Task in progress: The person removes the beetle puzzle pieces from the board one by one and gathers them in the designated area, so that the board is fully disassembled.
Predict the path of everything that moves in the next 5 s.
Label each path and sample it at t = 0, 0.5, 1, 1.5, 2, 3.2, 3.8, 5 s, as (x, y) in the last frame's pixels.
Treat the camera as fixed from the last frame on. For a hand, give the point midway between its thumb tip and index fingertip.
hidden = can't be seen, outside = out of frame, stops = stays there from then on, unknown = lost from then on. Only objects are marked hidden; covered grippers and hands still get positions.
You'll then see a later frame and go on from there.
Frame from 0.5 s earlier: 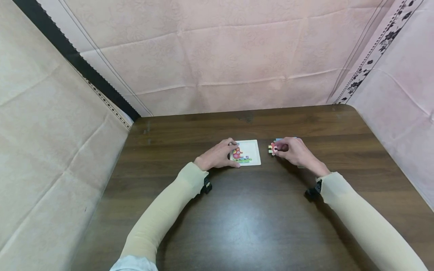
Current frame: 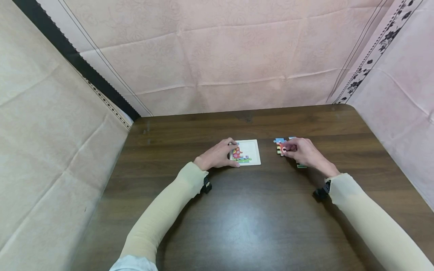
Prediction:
right hand: (281, 150) (283, 152) (283, 153) (283, 152) (282, 152) (244, 158) stops

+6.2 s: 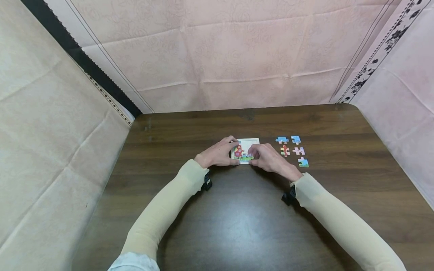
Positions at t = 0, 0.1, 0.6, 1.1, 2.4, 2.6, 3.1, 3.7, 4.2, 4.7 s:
green edge puzzle piece: (247, 158) (247, 158) (249, 157) (260, 157) (286, 161) stops
right hand: (247, 159) (247, 159) (250, 158) (262, 157) (287, 162) (288, 162) (288, 162) (288, 162) (283, 155) (256, 148)

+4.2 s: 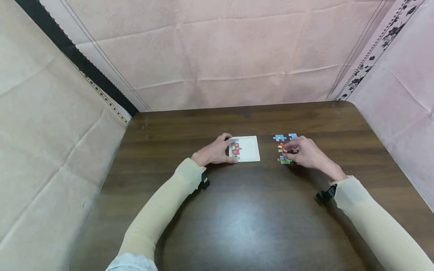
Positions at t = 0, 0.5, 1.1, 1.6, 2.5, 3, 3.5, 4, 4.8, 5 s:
blue corner puzzle piece: (235, 141) (235, 141) (235, 141) (234, 142) (233, 142) (236, 141) (252, 139) (265, 136) stops
right hand: (281, 153) (253, 146) (235, 145) (236, 145) (232, 146) (236, 144) (252, 140) (265, 138) stops

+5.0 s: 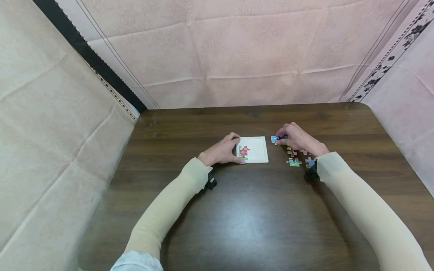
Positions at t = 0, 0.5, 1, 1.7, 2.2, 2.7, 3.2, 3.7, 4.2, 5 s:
red and yellow edge puzzle piece: (244, 150) (244, 150) (244, 150) (244, 150) (244, 149) (245, 148) (253, 148) (265, 147) (275, 149) (278, 150)
right hand: (275, 140) (269, 139) (249, 147) (243, 150) (244, 149) (246, 148) (253, 148) (265, 148) (274, 149) (278, 151)

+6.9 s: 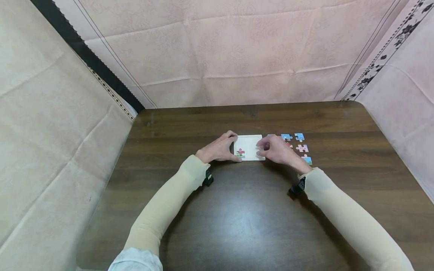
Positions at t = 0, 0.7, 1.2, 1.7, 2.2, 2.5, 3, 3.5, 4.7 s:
pink and green corner puzzle piece: (241, 154) (241, 153) (241, 153) (241, 153) (242, 153) (244, 152) (252, 152) (263, 154) (274, 158)
right hand: (255, 150) (241, 155) (241, 156) (240, 155) (242, 155) (245, 154) (253, 154) (264, 155) (276, 160)

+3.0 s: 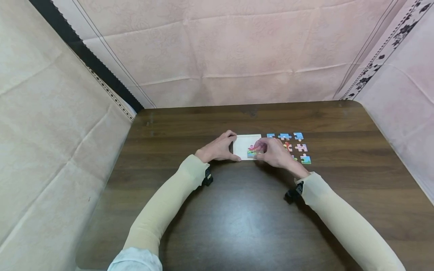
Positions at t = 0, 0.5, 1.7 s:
pink and green corner puzzle piece: (252, 152) (262, 153) (273, 157)
right hand: (253, 153) (263, 155) (276, 159)

